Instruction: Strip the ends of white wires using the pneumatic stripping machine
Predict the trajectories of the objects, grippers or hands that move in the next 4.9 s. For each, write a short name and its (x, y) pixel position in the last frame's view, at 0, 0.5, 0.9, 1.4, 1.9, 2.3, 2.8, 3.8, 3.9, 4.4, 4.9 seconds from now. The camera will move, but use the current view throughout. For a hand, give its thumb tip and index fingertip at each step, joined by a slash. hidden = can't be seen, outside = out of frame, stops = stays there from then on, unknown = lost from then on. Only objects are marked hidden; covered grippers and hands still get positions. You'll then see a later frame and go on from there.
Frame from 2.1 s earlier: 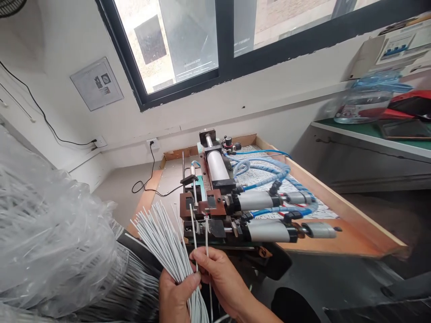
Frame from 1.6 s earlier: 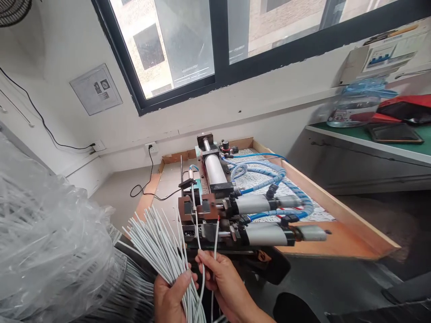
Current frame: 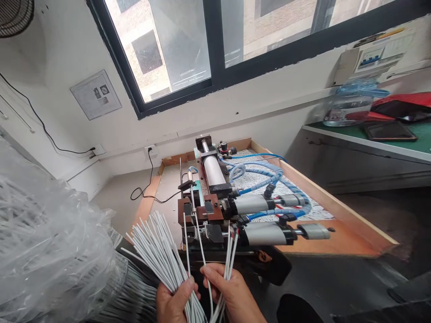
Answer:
bundle of white wires: (168, 263) (167, 261) (168, 258) (169, 263) (170, 265) (168, 267) (171, 267) (162, 260) (162, 260) (154, 240) (166, 244)
bunch of white wires with stripped ends: (228, 265) (226, 263) (220, 256) (228, 263) (214, 257) (232, 269) (225, 264) (212, 265) (214, 270) (222, 242) (217, 242)
left hand: (190, 275)/(186, 276) (187, 271)/(187, 272) (191, 268)/(189, 272) (192, 276)/(190, 274) (197, 282)/(194, 280) (190, 280)/(190, 281) (194, 285)/(193, 286) (186, 270)/(184, 269) (186, 269)/(183, 268) (179, 248)/(177, 246) (189, 255)/(188, 258)
right hand: (202, 265)/(204, 280) (197, 264)/(197, 279) (199, 250)/(197, 261) (201, 264)/(201, 275) (195, 255)/(197, 270) (205, 271)/(206, 281) (201, 265)/(202, 278) (189, 283)/(190, 285) (190, 285)/(191, 288) (199, 244)/(200, 256) (195, 243)/(196, 254)

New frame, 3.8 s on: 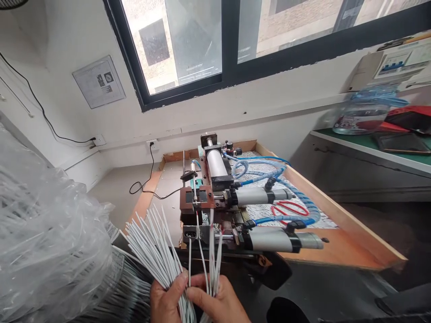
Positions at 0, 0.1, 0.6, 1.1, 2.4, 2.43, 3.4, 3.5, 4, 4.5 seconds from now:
bundle of white wires: (160, 258) (160, 258) (153, 238) (165, 243) (166, 267) (166, 267) (171, 266) (169, 265) (169, 265) (173, 266)
bunch of white wires with stripped ends: (213, 267) (215, 273) (224, 245) (220, 245) (234, 269) (234, 269) (225, 257) (223, 257) (231, 269) (219, 261)
left hand: (184, 271)/(182, 268) (185, 270)/(182, 267) (178, 247)/(177, 246) (190, 256)/(188, 259) (194, 286)/(191, 282) (194, 285)/(191, 283) (194, 278)/(192, 279) (195, 279)/(192, 278) (193, 279)/(190, 278) (198, 282)/(195, 279)
right hand: (189, 285)/(189, 286) (190, 287)/(190, 289) (201, 245)/(201, 257) (197, 244)/(197, 256) (204, 272)/(202, 278) (205, 271)/(203, 278) (202, 260)/(203, 272) (201, 259)/(201, 272) (206, 271)/(207, 287) (198, 270)/(197, 277)

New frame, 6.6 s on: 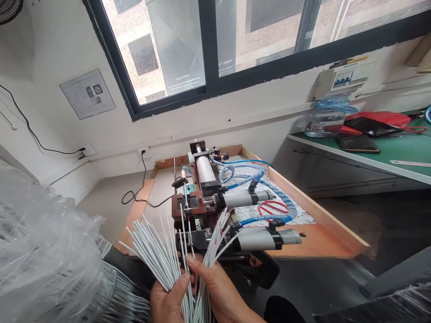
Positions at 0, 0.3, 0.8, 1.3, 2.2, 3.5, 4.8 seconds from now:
bundle of white wires: (162, 262) (161, 269) (159, 274) (161, 292) outside (163, 275) (163, 281)
bunch of white wires with stripped ends: (211, 253) (221, 264) (222, 268) outside hidden (200, 286) (217, 275)
left hand: (188, 272)/(183, 269) (187, 279)/(181, 275) (185, 280)/(178, 279) (182, 295)/(178, 292) outside/(174, 310) (185, 288)/(181, 287) (188, 295)/(185, 289)
right hand: (190, 257)/(188, 268) (199, 267)/(200, 281) (199, 272)/(198, 281) (336, 261)/(335, 256) outside (193, 260)/(189, 270) (194, 278)/(193, 292)

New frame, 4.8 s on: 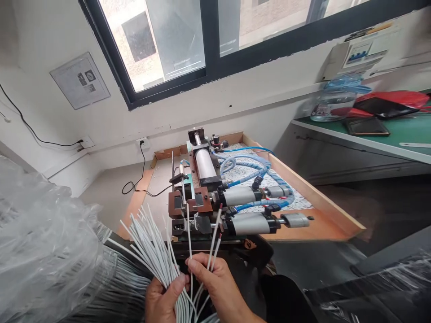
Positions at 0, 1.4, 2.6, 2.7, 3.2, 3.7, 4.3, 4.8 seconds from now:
bundle of white wires: (160, 262) (157, 255) (164, 263) (163, 262) (162, 264) (158, 277) (162, 285) (161, 279)
bunch of white wires with stripped ends: (211, 256) (201, 249) (211, 260) (212, 258) (203, 250) (228, 280) outside (231, 315)
left hand: (184, 274)/(181, 269) (180, 268)/(176, 266) (184, 277)/(184, 279) (183, 276)/(182, 278) (184, 279)/(180, 277) (183, 282)/(183, 277) (187, 289)/(189, 292) (176, 284)/(177, 281)
right hand: (189, 259)/(188, 271) (183, 245)/(181, 254) (189, 254)/(189, 265) (191, 252)/(191, 263) (188, 250)/(182, 263) (215, 287)/(211, 314) outside outside

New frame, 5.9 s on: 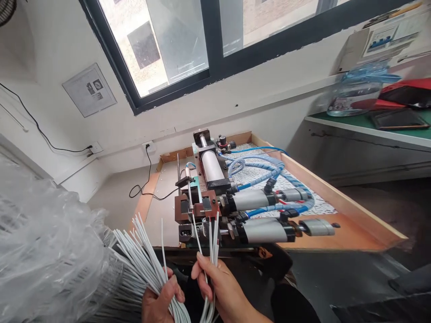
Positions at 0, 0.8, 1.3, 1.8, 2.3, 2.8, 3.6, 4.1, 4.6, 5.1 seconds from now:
bundle of white wires: (152, 272) (159, 280) (157, 321) outside (169, 294) (156, 269) (161, 253) (160, 254) (165, 273) (182, 299)
bunch of white wires with stripped ends: (213, 253) (239, 310) outside outside outside (250, 303) (201, 252) (199, 247) outside outside
left hand: (174, 275)/(171, 272) (185, 285)/(184, 281) outside/(184, 321) outside (202, 307)/(195, 304) (181, 270)/(173, 263) (179, 254)/(174, 253) (179, 258)/(177, 256) (191, 280)/(188, 279) outside
right hand: (201, 250)/(193, 279) outside outside outside (272, 316)/(266, 322) (208, 317)/outside (200, 245)/(196, 258) (199, 243)/(195, 257) (200, 309)/outside (211, 314)/outside

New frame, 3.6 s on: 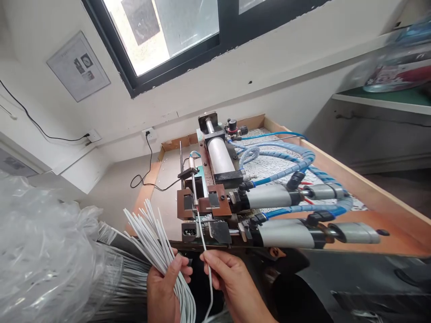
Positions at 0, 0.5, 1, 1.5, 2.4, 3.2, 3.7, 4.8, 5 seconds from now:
bundle of white wires: (160, 254) (159, 256) (165, 278) (185, 310) (155, 308) (150, 265) (164, 269) (161, 261) (164, 264)
bunch of white wires with stripped ends: (205, 256) (203, 250) outside outside outside (201, 247) (208, 268) (218, 253) (211, 256)
left hand: (180, 256)/(175, 252) (181, 261)/(178, 257) (194, 288)/(191, 285) outside (183, 314)/(178, 302) (175, 266)/(171, 262) (193, 276)/(189, 274) (189, 267)/(182, 260) (193, 272)/(189, 265)
right hand: (205, 249)/(200, 262) (204, 247)/(199, 260) (204, 320)/outside outside outside (198, 239)/(195, 252) (193, 266)/(189, 275) (201, 242)/(195, 248) (194, 248)/(190, 260)

